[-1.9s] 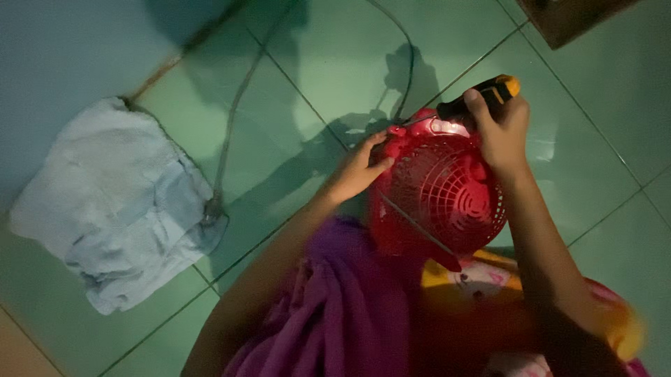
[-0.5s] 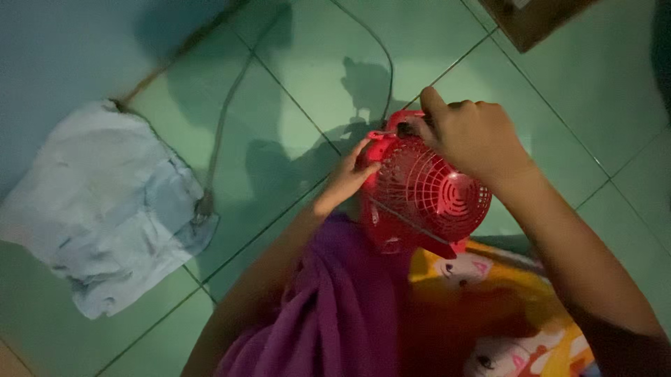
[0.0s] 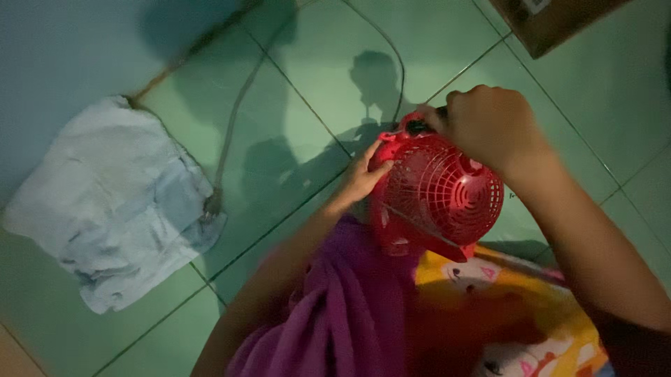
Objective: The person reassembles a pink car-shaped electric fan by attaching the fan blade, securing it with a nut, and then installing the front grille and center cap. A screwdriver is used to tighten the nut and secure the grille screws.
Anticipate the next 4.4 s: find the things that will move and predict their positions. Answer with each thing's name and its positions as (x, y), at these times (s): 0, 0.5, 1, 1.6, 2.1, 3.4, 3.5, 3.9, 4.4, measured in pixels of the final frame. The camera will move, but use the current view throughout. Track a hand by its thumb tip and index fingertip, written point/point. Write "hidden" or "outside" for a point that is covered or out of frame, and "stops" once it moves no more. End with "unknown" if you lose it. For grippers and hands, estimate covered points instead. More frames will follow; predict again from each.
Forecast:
pink electric fan: (435, 192) (435, 192) (438, 191) (433, 189) (445, 190) (412, 172) stops
black and yellow screwdriver: (432, 123) (429, 124) (423, 111) (463, 94) (468, 105) (509, 200) (505, 199) (509, 207) (518, 208)
left hand: (392, 164)/(381, 136) (392, 163)/(381, 135) (392, 158)/(383, 134) (418, 127)/(418, 117) (469, 190)/(454, 134) (456, 223)/(465, 153) (452, 224)/(470, 156) (453, 222)/(467, 156) (453, 226)/(467, 161)
right hand: (424, 120)/(460, 114) (428, 134)/(443, 108) (424, 125)/(435, 98) (460, 115)/(469, 78) (465, 123)/(476, 86) (497, 197)/(521, 189) (495, 195)/(527, 194) (507, 223)/(513, 203) (526, 212)/(544, 211)

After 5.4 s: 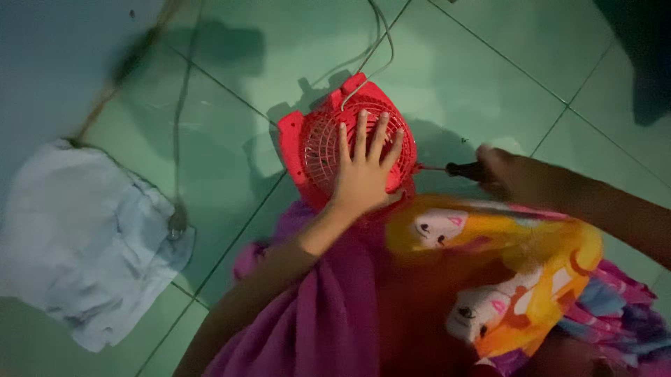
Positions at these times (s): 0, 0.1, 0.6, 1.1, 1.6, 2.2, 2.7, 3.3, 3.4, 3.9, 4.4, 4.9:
black and yellow screwdriver: (468, 171) (463, 165) (459, 155) (452, 176) (460, 158) (460, 158) (452, 156) (457, 143) (453, 150) (458, 151) (453, 162) (458, 166)
right hand: (484, 170)/(484, 167) (478, 183)/(473, 164) (466, 150)/(480, 136) (467, 194)/(465, 175) (466, 168)/(475, 169) (464, 162)/(470, 166) (481, 166)/(460, 150) (462, 146)/(476, 134) (462, 154)/(462, 138) (452, 151)/(482, 153) (476, 167)/(449, 154) (457, 178)/(478, 171)

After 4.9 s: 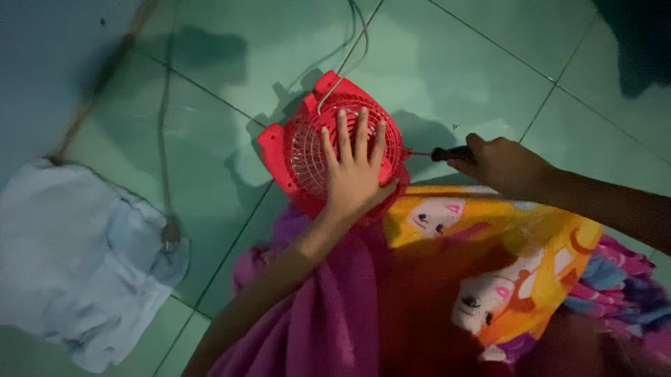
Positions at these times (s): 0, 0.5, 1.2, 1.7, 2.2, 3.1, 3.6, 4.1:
black and yellow screwdriver: (452, 154) (452, 146) (439, 142) (442, 136) (444, 149) (436, 146) (447, 141) (446, 165)
right hand: (452, 166)/(473, 157) (453, 131)/(464, 153) (446, 155)/(455, 140) (447, 132)/(447, 135) (452, 162)/(456, 146) (457, 150)/(433, 138) (440, 147)/(466, 138) (469, 178)/(460, 158)

